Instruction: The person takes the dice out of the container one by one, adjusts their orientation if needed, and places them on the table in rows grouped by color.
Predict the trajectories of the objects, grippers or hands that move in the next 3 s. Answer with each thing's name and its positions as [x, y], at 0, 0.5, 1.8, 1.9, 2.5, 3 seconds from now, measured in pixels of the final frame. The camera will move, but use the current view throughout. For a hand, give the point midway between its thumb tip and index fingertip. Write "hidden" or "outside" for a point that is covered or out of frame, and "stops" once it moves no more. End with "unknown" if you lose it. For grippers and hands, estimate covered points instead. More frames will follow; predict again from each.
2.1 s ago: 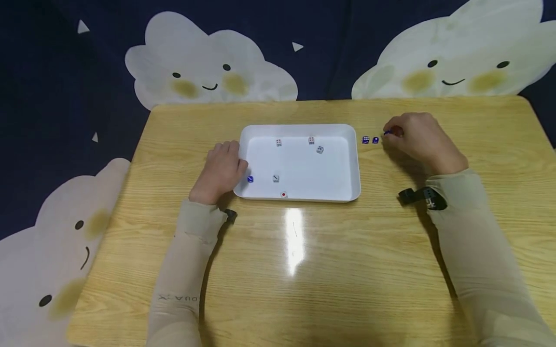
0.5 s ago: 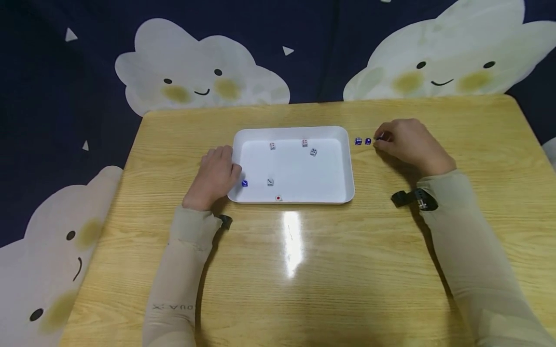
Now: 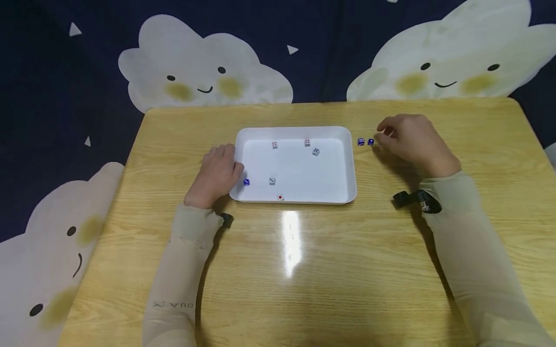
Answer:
right hand: [379, 134] [352, 132] [282, 142] [279, 144] [269, 148] [258, 160]

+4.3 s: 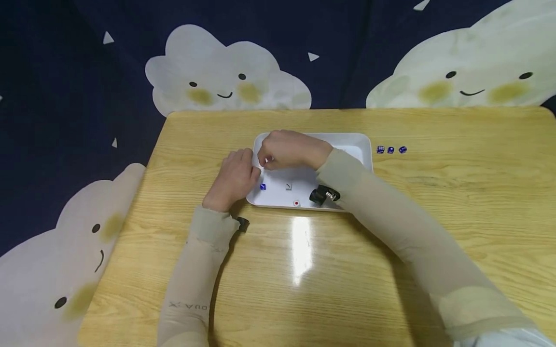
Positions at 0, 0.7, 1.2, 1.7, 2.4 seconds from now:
blue die: [262, 187] [262, 187] [263, 187] [266, 181] [279, 167]
right hand: [268, 168] [268, 183] [266, 191] [269, 184] [285, 170]

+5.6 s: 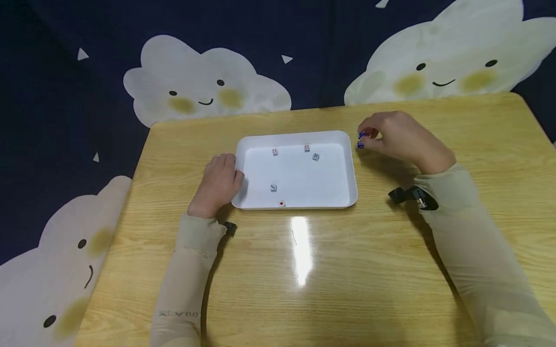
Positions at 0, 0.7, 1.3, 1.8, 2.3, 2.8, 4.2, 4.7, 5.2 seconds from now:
blue die: [361, 135] [381, 132] [387, 136] [390, 139] [390, 141] hidden [389, 141] stops
right hand: [364, 138] [383, 134] [389, 137] [392, 139] [391, 139] [374, 140] [318, 151] [312, 157] [315, 157]

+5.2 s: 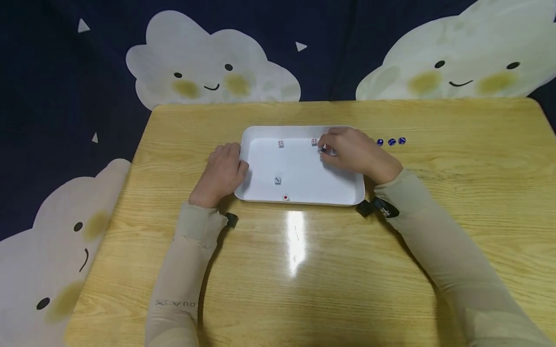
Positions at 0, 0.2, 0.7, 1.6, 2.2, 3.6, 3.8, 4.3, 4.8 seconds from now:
white die: [321, 150] [322, 150] [322, 150] [323, 149] [324, 148] [335, 145] [340, 145] [351, 144] [357, 143]
right hand: [324, 153] [324, 154] [324, 153] [326, 152] [325, 151] [337, 148] [343, 148] [353, 147] [361, 146]

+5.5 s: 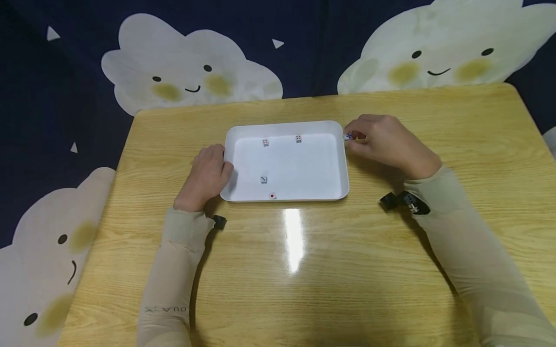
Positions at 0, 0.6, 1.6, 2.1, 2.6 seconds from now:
white die: [347, 137] [353, 138] [351, 148] stops
right hand: [350, 138] [356, 140] [354, 149] [351, 140] [329, 128]

